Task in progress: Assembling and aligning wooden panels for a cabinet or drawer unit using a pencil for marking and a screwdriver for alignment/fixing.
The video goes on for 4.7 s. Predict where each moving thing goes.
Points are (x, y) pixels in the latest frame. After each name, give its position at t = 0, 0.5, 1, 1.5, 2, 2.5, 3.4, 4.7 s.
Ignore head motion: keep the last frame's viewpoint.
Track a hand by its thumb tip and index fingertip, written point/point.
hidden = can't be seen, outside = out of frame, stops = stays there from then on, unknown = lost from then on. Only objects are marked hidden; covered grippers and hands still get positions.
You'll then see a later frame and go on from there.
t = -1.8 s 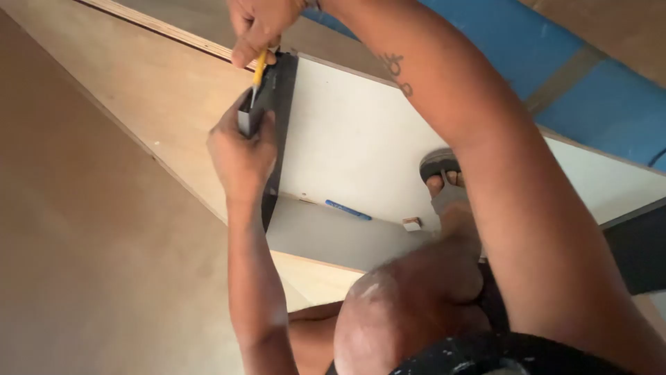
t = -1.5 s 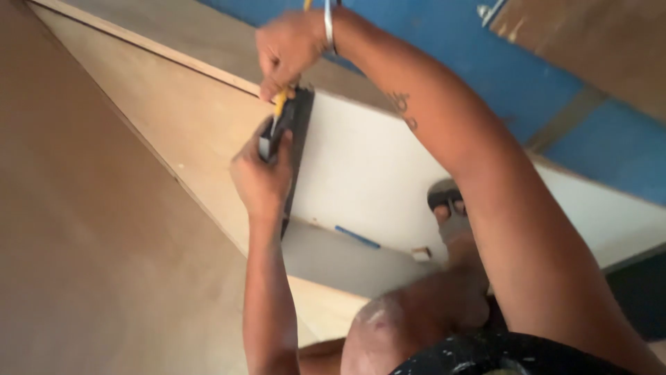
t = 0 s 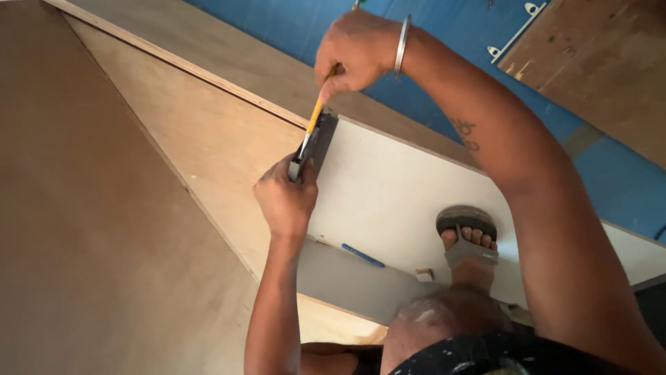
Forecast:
long yellow screwdriver with green handle: (330, 77) (403, 170) (372, 200) (353, 221) (347, 222) (367, 223) (357, 216) (376, 197)
left hand: (307, 160)/(299, 156) (305, 158)/(298, 154) (311, 208)/(275, 204) (358, 272)/(373, 265) (360, 267)/(373, 255) (385, 265)/(407, 254) (372, 262)/(386, 257) (403, 233)/(424, 227)
right hand: (328, 103)/(330, 88) (414, 183)/(398, 156) (383, 230)/(374, 222) (342, 200)/(333, 185) (325, 178)/(316, 154) (327, 177)/(319, 151) (328, 165)/(323, 144) (327, 161)/(316, 144)

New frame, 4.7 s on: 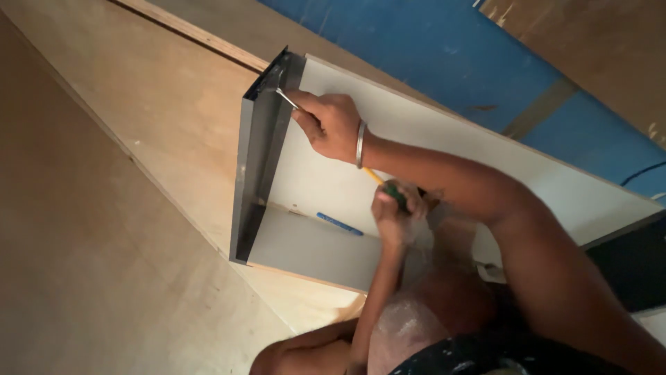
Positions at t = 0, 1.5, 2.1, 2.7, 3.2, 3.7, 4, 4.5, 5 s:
long yellow screwdriver with green handle: (352, 156) (334, 169) (381, 165) (374, 170) (386, 157) (540, 196) (544, 228) (556, 220) (562, 219)
left hand: (380, 196)/(402, 189) (357, 219)/(362, 216) (261, 156)/(203, 147) (274, 99)/(257, 99) (263, 88)/(265, 76) (258, 75)/(255, 68) (265, 81)/(265, 71) (268, 80)/(262, 73) (262, 83)/(256, 76)
right hand: (296, 115)/(282, 94) (325, 173)/(323, 161) (391, 185)/(387, 157) (398, 185)/(387, 170) (400, 174)/(392, 156) (524, 214)/(529, 210) (528, 226)/(521, 225) (540, 214)/(543, 215) (552, 216)/(554, 214)

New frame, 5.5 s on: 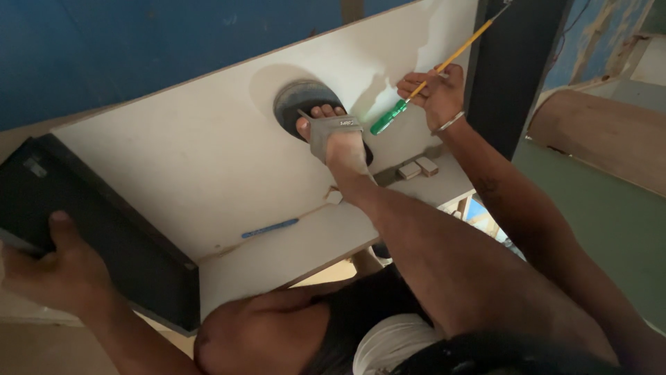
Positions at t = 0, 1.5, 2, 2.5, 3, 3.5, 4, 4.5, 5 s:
long yellow screwdriver with green handle: (445, 65) (159, 175) (154, 173) (170, 132) (170, 130) (165, 129) (159, 127) (146, 130) (128, 134)
left hand: (66, 222)/(50, 226) (50, 222)/(42, 232) (50, 222)/(42, 234) (46, 225)/(42, 237) (46, 228)/(26, 236) (41, 228)/(19, 235) (27, 236)/outside (11, 240)/outside (11, 240)/outside
right hand: (433, 67)/(435, 65) (218, 167)/(200, 160) (219, 164)/(199, 156) (240, 140)/(236, 130) (254, 138)/(244, 123) (255, 138)/(248, 123) (256, 135)/(248, 124) (249, 137)/(243, 127) (236, 138)/(231, 125)

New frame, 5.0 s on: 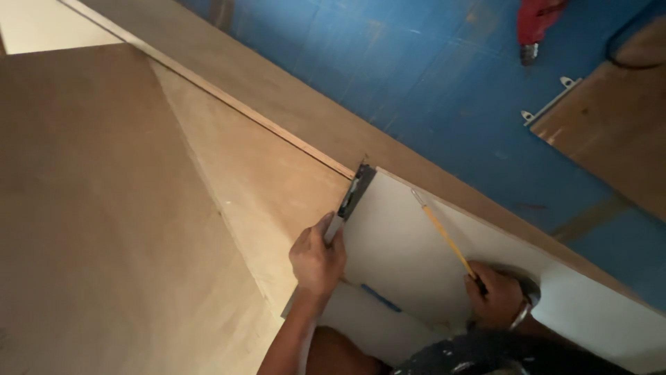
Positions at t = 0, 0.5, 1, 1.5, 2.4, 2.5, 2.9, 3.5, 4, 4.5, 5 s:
long yellow screwdriver with green handle: (451, 243) (457, 245) (454, 244) (459, 246) (460, 243) (452, 246) (423, 240) (413, 256) stops
silver metal bracket with two prongs: (553, 101) (553, 101) (553, 101) (553, 101) (553, 101) (553, 101) (553, 101) (561, 108) (448, 164) (349, 222) (344, 192)
left hand: (338, 227)/(330, 213) (344, 224)/(329, 219) (345, 222)/(327, 224) (347, 220)/(327, 220) (354, 224)/(334, 221) (355, 223)/(335, 219) (351, 222)/(333, 219) (347, 219)/(334, 215) (333, 229)/(325, 219) (325, 236)/(332, 221) (344, 228)/(322, 210)
right hand: (469, 277)/(471, 264) (475, 281)/(473, 270) (475, 282)/(474, 269) (479, 284)/(478, 269) (483, 284)/(483, 268) (479, 283)/(478, 270) (445, 261)/(453, 259) (526, 129)/(532, 121) (489, 144)/(481, 136) (396, 225)/(387, 219) (357, 186)/(348, 179)

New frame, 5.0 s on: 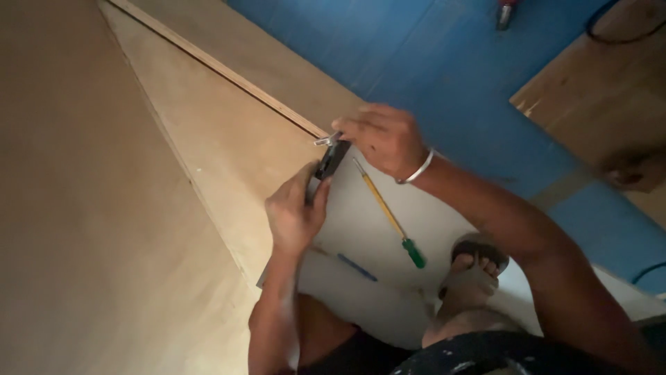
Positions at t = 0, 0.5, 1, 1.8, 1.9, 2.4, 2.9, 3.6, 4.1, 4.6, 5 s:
silver metal bracket with two prongs: (333, 139) (336, 147) (335, 150) (324, 163) (323, 164) (329, 160) (334, 156) (327, 167) (330, 169) (335, 171) (335, 171)
left hand: (329, 181)/(307, 160) (324, 183)/(307, 166) (321, 185)/(306, 166) (322, 186)/(305, 166) (324, 185)/(306, 165) (322, 182)/(305, 161) (327, 184)/(310, 160) (326, 181)/(331, 153) (336, 176)/(333, 159) (341, 175)/(336, 164) (340, 174)/(339, 164)
right hand: (345, 135)/(336, 127) (343, 131)/(337, 122) (340, 134)/(332, 125) (340, 153)/(315, 142) (336, 161)/(315, 143) (333, 165)/(328, 144) (331, 163)/(332, 136) (332, 161)/(335, 139) (334, 157)/(342, 135) (340, 154)/(346, 130) (344, 155)/(348, 131)

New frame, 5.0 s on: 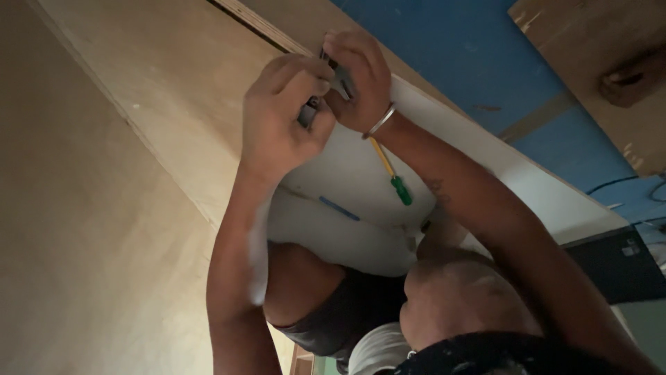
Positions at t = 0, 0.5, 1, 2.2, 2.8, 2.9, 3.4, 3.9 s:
long yellow screwdriver with green handle: (382, 156) (382, 156) (366, 148) (395, 140) (405, 146) (403, 139) (406, 131) (415, 135)
left hand: (322, 104)/(321, 88) (325, 106)/(320, 96) (313, 119)/(310, 100) (271, 52)/(277, 34) (289, 64)/(293, 49) (297, 66)/(301, 49) (302, 108)/(307, 95) (286, 132)/(293, 117)
right hand: (325, 80)/(329, 45) (322, 83)/(334, 54) (385, 193)/(396, 187) (425, 180)/(427, 169) (454, 198)/(449, 169) (459, 194)/(442, 168) (454, 173)/(443, 164) (458, 173)/(452, 168)

